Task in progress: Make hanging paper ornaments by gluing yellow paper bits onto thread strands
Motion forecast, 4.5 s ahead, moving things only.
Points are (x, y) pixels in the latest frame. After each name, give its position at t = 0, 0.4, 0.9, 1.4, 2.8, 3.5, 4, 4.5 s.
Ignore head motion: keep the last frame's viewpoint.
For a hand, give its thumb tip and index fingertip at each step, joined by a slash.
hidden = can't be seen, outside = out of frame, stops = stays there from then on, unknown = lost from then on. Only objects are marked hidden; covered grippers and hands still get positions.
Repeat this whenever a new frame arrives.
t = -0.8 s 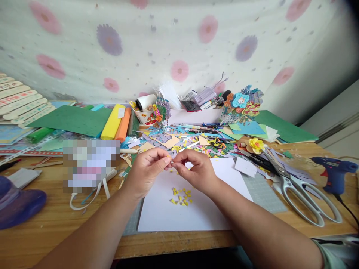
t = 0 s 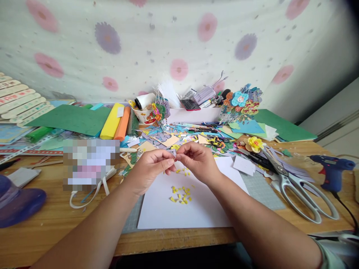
thread strand with yellow paper bits: (174, 161) (168, 163) (170, 155) (173, 149) (181, 152) (181, 161) (181, 162) (180, 159)
left hand: (174, 160)/(176, 162) (172, 155)/(177, 164) (168, 150)/(176, 155) (154, 141)/(155, 145) (144, 160)/(140, 176) (140, 213)/(141, 191) (149, 204)/(140, 196) (157, 189)/(151, 185)
right hand: (176, 157)/(179, 157) (177, 156)/(179, 154) (178, 152)/(182, 151) (180, 151)/(183, 149) (188, 146)/(190, 143) (188, 148)/(190, 144) (187, 149)/(189, 146) (186, 150)/(188, 146)

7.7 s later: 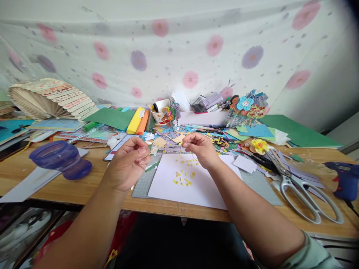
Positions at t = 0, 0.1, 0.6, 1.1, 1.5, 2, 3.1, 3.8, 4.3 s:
thread strand with yellow paper bits: (181, 149) (180, 150) (179, 150) (180, 152) (181, 147) (180, 144) (171, 149) (175, 149) (177, 144)
small yellow paper bit: hidden hidden hidden hidden hidden hidden hidden (181, 179) (178, 143)
left hand: (149, 152)/(143, 147) (150, 155)/(141, 149) (151, 161)/(144, 153) (132, 160)/(134, 153) (183, 139)/(184, 142) (181, 149)/(179, 145) (177, 143)/(175, 145) (179, 145)/(177, 148) (178, 144)/(178, 147)
right hand: (182, 146)/(185, 142) (182, 146)/(185, 143) (181, 147)/(184, 143) (181, 147)/(184, 143) (182, 142)/(185, 141) (182, 143)/(184, 141) (187, 163)/(186, 167) (184, 179)/(182, 181) (179, 143)/(181, 145)

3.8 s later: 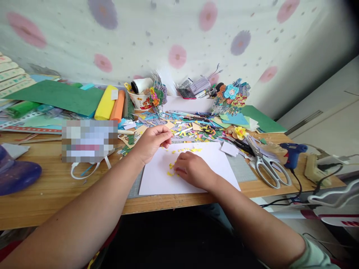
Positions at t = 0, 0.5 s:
thread strand with yellow paper bits: (169, 140) (175, 133)
small yellow paper bit: (174, 170) (175, 132)
right hand: (178, 170)/(175, 172) (179, 132)/(181, 135)

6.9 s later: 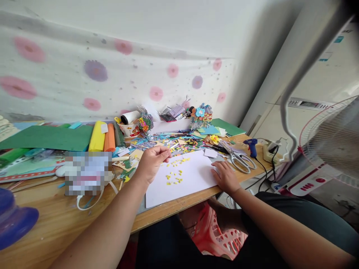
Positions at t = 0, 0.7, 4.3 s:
right hand: (212, 169)/(210, 165) (194, 155)/(191, 155) (248, 201)/(237, 196)

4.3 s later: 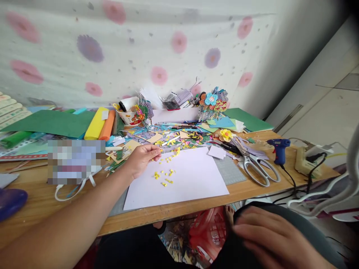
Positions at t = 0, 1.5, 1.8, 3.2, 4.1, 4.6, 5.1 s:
thread strand with yellow paper bits: (161, 152) (161, 156) (161, 156) (163, 159) stops
blue hot glue gun: (279, 148) (276, 145) hidden (194, 156) (193, 157) (192, 159) (193, 161)
small yellow paper bit: (161, 150) (161, 153) (161, 153) (163, 158) stops
left hand: (163, 152)/(160, 153) (161, 152)/(160, 154) (161, 152)/(161, 154) (163, 157)/(163, 160) stops
right hand: (253, 243)/(235, 234) (275, 149)/(286, 157) unknown

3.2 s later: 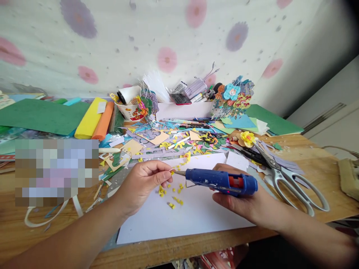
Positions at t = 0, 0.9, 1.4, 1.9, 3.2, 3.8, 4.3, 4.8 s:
blue hot glue gun: (224, 182) (224, 184) (221, 186) (222, 188) (257, 186) (315, 149) (296, 159) (296, 159)
left hand: (172, 172)/(172, 175) (172, 173)/(173, 175) (173, 176)/(174, 177) (173, 173)/(174, 175) (172, 171)/(170, 172) (171, 170)/(169, 168) (174, 172)/(172, 171) (173, 175)/(172, 179)
right hand: (214, 194)/(218, 195) (214, 195)/(213, 194) (214, 197)/(211, 195) (214, 199)/(213, 199) (232, 191)/(230, 183) (299, 150)/(315, 161) (235, 160)/(232, 152) (170, 187)/(169, 166)

